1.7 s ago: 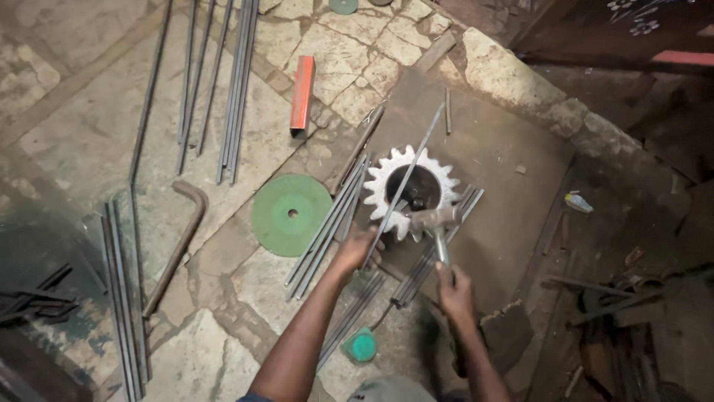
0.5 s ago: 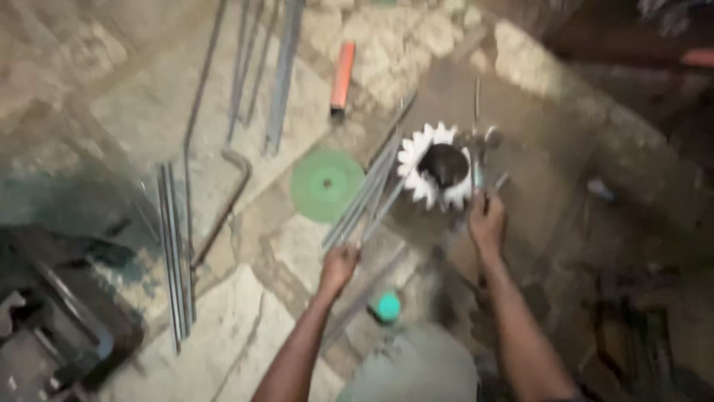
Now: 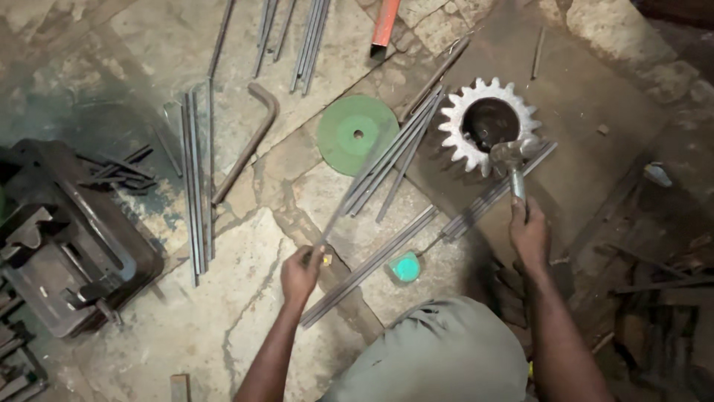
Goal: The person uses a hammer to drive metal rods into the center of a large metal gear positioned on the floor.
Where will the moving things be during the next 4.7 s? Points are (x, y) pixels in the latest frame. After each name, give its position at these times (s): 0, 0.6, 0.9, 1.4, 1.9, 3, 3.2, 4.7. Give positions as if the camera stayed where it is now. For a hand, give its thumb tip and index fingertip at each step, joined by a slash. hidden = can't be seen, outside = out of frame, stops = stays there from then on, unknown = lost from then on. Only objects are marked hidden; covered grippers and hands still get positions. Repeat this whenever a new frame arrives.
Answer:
metal hammer: (515, 179) (508, 179) (507, 169) (504, 164) (503, 171) (504, 176) stops
thin metal rod: (350, 192) (332, 176) stops
thin metal rod: hidden hidden hidden hidden hidden (463, 146) (477, 123) (486, 91)
left hand: (322, 248)/(316, 251) (362, 254)/(357, 250) (365, 263)/(366, 240) (372, 225)/(374, 208) (371, 241)/(375, 229) (435, 199)/(432, 203) (455, 181)/(458, 186) (470, 112)/(472, 129)
right hand: (516, 200)/(520, 201) (509, 204)/(513, 201) (505, 192)/(511, 191) (504, 187)/(508, 184) (504, 193)/(510, 189) (505, 198)/(512, 196) (505, 200)/(512, 196) (507, 200)/(504, 205)

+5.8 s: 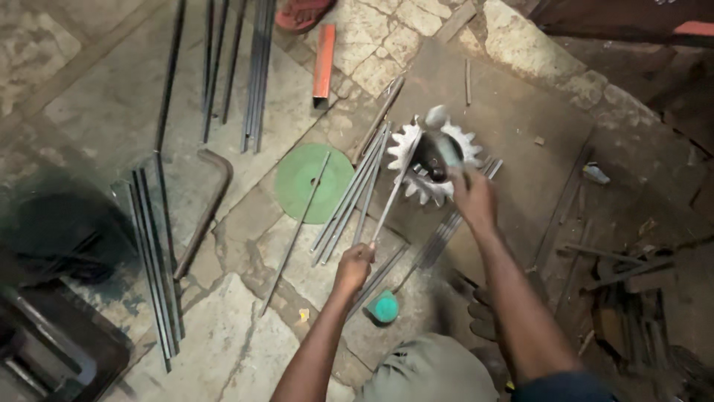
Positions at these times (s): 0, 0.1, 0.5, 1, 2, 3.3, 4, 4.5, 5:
metal hammer: (445, 147) (448, 144) (478, 109) (463, 95) (604, 115) (495, 170) (473, 190) stops
thin metal rod: (396, 192) (393, 197) (385, 198) (378, 203) (404, 174) (347, 199) (285, 227) (281, 231) (282, 232)
left hand: (373, 246)/(372, 263) (373, 249)/(371, 265) (359, 267)/(364, 283) (357, 261)/(365, 277) (387, 217)/(379, 220) (328, 269)/(321, 261) (344, 325)/(340, 305) (280, 251)/(257, 237) (311, 266)/(300, 257)
right hand: (459, 166)/(460, 162) (460, 163)/(462, 161) (473, 130)/(470, 136) (456, 130)/(460, 126) (581, 158)/(581, 149) (499, 198)/(502, 185) (479, 221)/(487, 203) stops

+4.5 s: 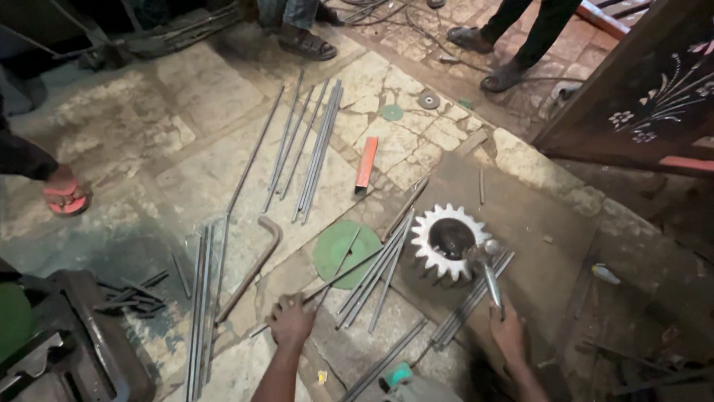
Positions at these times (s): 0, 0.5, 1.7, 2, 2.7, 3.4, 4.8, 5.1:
metal hammer: (491, 277) (487, 278) (491, 284) (490, 283) (489, 283) (486, 282) (465, 232) (501, 251)
thin metal rod: hidden hidden (398, 296) (445, 248) (463, 224) (466, 199) (460, 204) (455, 208)
left hand: (315, 307)/(298, 292) (338, 327)/(329, 319) (397, 315)/(393, 309) (426, 286)/(423, 286) (461, 229)/(475, 232) (468, 208)/(482, 221) (431, 246)/(417, 255) (426, 251)/(411, 255)
right hand: (493, 304)/(502, 293) (490, 302)/(499, 291) (491, 309)/(501, 294) (491, 309)/(501, 293) (489, 309)/(500, 296) (486, 312)/(498, 300) (472, 253)/(481, 245) (498, 280)/(501, 281)

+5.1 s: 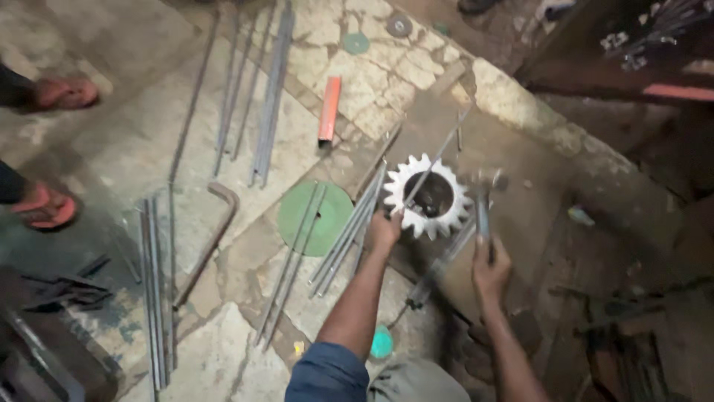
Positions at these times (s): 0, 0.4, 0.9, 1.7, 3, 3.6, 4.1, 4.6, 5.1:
metal hammer: (483, 210) (459, 243) (459, 253) (463, 257) (446, 176) (446, 151) (459, 194) (476, 239) (473, 239)
thin metal rod: (433, 163) (425, 180) (438, 185) (427, 185) (394, 226) (389, 230) (394, 218) (434, 197) (407, 225)
left hand: (402, 212)/(386, 217) (404, 238)/(409, 251) (433, 203)/(443, 213) (421, 208)/(412, 223) (375, 274)/(378, 290) (368, 281)/(372, 297) (376, 265)/(377, 276) (415, 193)/(425, 203) (398, 252)/(401, 260)
right hand: (479, 242)/(481, 241) (462, 273)/(464, 268) (458, 279)/(461, 274) (463, 280)/(468, 276) (453, 201)/(457, 198) (447, 186)/(452, 189) (463, 218)/(470, 211) (479, 258)/(486, 254) (471, 259)/(481, 252)

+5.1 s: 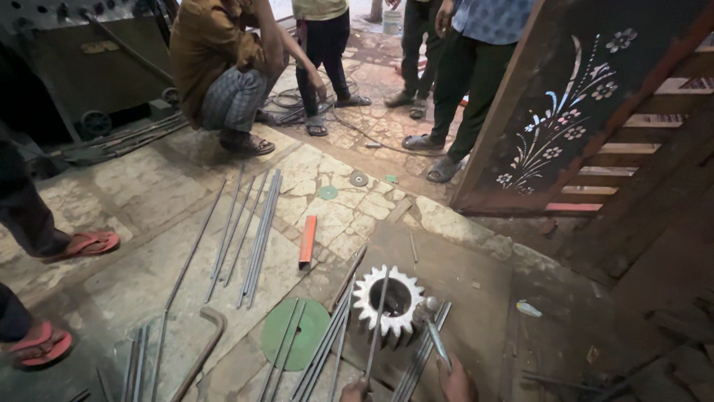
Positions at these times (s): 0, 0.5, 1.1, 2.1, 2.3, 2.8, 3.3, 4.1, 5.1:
metal hammer: (435, 335) (443, 348) (443, 348) (395, 290) (406, 268) (423, 235) (417, 298) (424, 324) (423, 330)
thin metal rod: (377, 328) (399, 319) (405, 301) (369, 292) (357, 301) (357, 323) (354, 325) (278, 363) (277, 373)
left hand: (371, 355)/(376, 365) (397, 337)/(411, 346) (406, 316)/(418, 318) (346, 325)/(345, 326) (329, 342)/(330, 338) (331, 363)/(334, 374) (336, 369)/(339, 379) (272, 401)/(265, 387) outside
right hand: (436, 353)/(445, 348) (444, 375)/(451, 374) (445, 375)/(451, 372) (406, 304)/(411, 296) (411, 294)/(415, 288) (424, 267)/(422, 265) (424, 321)/(432, 318) (429, 349)/(439, 351) (427, 353)/(434, 349)

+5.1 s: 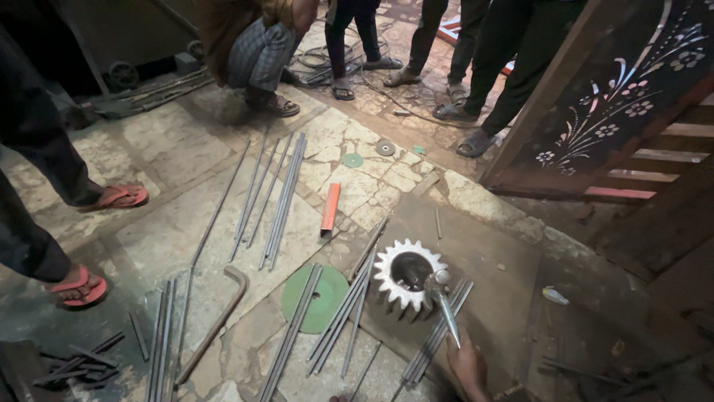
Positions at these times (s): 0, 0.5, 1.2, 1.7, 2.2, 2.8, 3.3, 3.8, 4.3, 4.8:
metal hammer: (445, 308) (447, 307) (447, 310) (449, 312) (451, 323) (453, 316) (450, 290) (478, 220) (455, 266) (438, 254)
thin metal rod: (364, 375) (390, 290) (403, 304) (428, 303) (452, 278) (426, 277) (414, 265) (398, 278) (391, 292) (399, 293)
left hand: (355, 374)/(352, 372) (374, 324)/(372, 313) (376, 355)/(384, 369) (412, 340)/(429, 348) (451, 309)/(462, 318) (415, 315)/(423, 325) (388, 295)/(380, 301) (366, 330)/(360, 338) (362, 336)/(360, 355) (370, 334)/(370, 355)
right hand: (448, 332)/(455, 328) (449, 335)/(458, 326) (447, 337)/(454, 334) (448, 340)/(460, 336) (448, 352)/(462, 342) (451, 347)/(462, 338) (453, 315)/(456, 307) (474, 258)/(474, 250) (456, 285)/(461, 284) (444, 266)/(449, 265)

